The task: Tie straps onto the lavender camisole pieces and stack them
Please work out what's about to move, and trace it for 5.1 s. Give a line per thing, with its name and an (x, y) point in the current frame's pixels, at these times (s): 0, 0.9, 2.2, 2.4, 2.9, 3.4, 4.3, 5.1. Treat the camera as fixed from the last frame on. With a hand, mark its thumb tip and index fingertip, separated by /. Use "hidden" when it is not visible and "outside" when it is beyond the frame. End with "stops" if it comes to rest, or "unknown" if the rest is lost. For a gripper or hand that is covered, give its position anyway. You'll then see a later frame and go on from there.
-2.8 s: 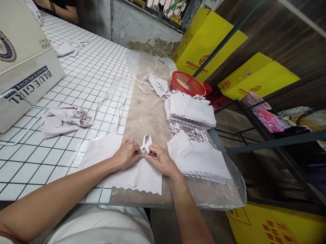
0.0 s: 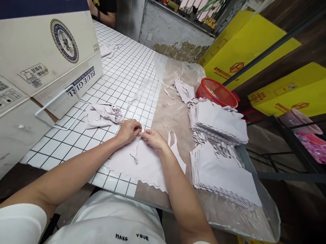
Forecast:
lavender camisole: (142, 164) (145, 164) (153, 165) (153, 165) (151, 163) (153, 165) (149, 165) (149, 165)
left hand: (139, 129)/(140, 131) (139, 128)/(139, 130) (151, 122)/(147, 123) (150, 141)/(151, 131) (144, 121)/(142, 123) (148, 143)/(145, 140) (143, 148)/(140, 144) (142, 145)/(138, 147)
right hand: (136, 131)/(144, 137) (148, 139)/(149, 142) (168, 139)/(163, 141) (170, 139)/(166, 142) (160, 154)/(159, 147) (154, 139)/(152, 136) (149, 141)/(149, 142) (144, 142)/(144, 144)

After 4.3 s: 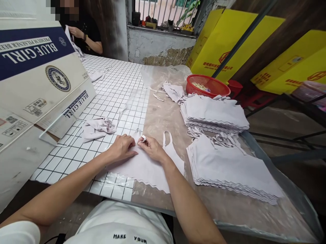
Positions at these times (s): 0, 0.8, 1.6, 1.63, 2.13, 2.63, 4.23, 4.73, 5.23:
lavender camisole: (143, 167) (142, 167) (141, 168) (141, 168) (141, 168) (141, 165) (261, 113) outside (259, 171)
left hand: (135, 152)/(133, 148) (135, 149)/(131, 151) (135, 149)/(132, 151) (135, 149)/(132, 151) (135, 149)/(134, 151) (126, 149)/(124, 144) (221, 88)/(221, 84) (241, 110)/(239, 109) (229, 175)/(209, 168)
right hand: (138, 143)/(139, 145) (134, 146)/(134, 147) (135, 146)/(135, 148) (135, 146)/(136, 148) (138, 147)/(138, 150) (155, 148)/(157, 152) (308, 101)/(325, 101) unknown

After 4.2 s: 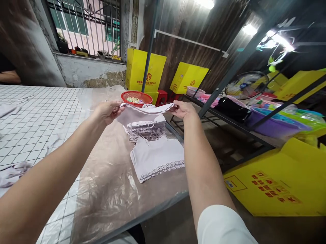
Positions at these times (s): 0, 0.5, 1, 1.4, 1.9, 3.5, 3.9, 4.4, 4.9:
lavender camisole: (145, 113) (159, 112) (161, 149) (161, 153) (159, 155) (147, 156) stops
lavender camisole: (13, 174) hidden hidden hidden hidden (11, 180) (8, 184) (74, 156) (90, 166)
left hand: (121, 102)/(120, 99) (139, 114)/(138, 113) (148, 160)/(141, 162) (148, 164)/(141, 165) (144, 169)/(141, 171) (26, 170)/(26, 172) (25, 174)/(23, 166) (9, 135)/(33, 139) (59, 186)/(62, 185)

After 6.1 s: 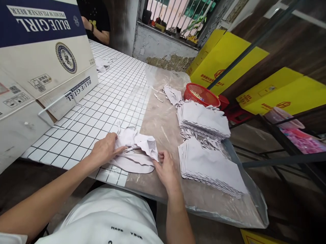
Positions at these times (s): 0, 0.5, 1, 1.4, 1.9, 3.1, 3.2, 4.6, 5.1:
lavender camisole: (134, 149) (132, 164) (127, 166) (135, 162) (140, 156) (179, 135) (178, 139) (186, 143) (164, 139)
left hand: (125, 146)/(117, 141) (106, 149)/(100, 149) (114, 145)/(112, 143) (120, 141)/(120, 140) (139, 137)/(133, 133) (198, 115)/(187, 105) (205, 123)/(195, 111) (149, 100)/(151, 93) (121, 105)/(112, 108)
right hand: (155, 159)/(156, 156) (167, 185)/(167, 186) (146, 175)/(143, 178) (165, 156)/(164, 155) (145, 158)/(135, 163) (211, 111)/(209, 109) (204, 111)/(204, 109) (270, 151)/(237, 151) (229, 151)/(222, 156)

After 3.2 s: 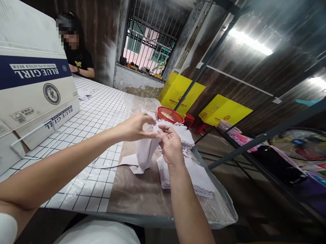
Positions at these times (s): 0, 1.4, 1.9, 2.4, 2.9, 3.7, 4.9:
lavender camisole: (146, 149) (150, 150) (134, 149) (124, 168) (121, 165) (119, 173) (112, 166)
left hand: (159, 135)/(154, 128) (122, 123)/(125, 118) (102, 128)/(95, 131) (101, 140)/(88, 142) (95, 147)/(97, 150) (113, 152)/(110, 154) (99, 127)/(98, 122)
right hand: (157, 128)/(160, 126) (189, 147)/(182, 151) (177, 152)/(176, 157) (156, 166)/(158, 172) (151, 172)/(151, 179) (141, 174)/(141, 179) (140, 182)/(140, 185)

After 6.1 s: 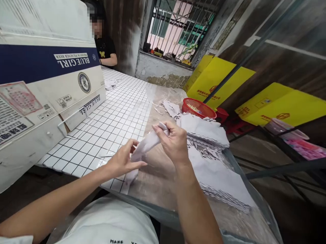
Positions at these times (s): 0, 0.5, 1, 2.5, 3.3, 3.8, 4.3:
lavender camisole: (143, 149) (151, 141) (162, 88) (131, 156) (140, 159) (130, 158) (130, 156)
left hand: (144, 159)/(141, 147) (124, 118)/(122, 120) (134, 66)/(135, 69) (115, 135)/(112, 135) (140, 154)/(146, 147) (161, 160)/(165, 155) (159, 158)/(167, 154)
right hand: (154, 125)/(155, 131) (183, 120)/(186, 124) (196, 88)/(201, 95) (154, 186)/(151, 175) (170, 161)/(164, 153) (168, 150)/(165, 151) (165, 149)/(169, 157)

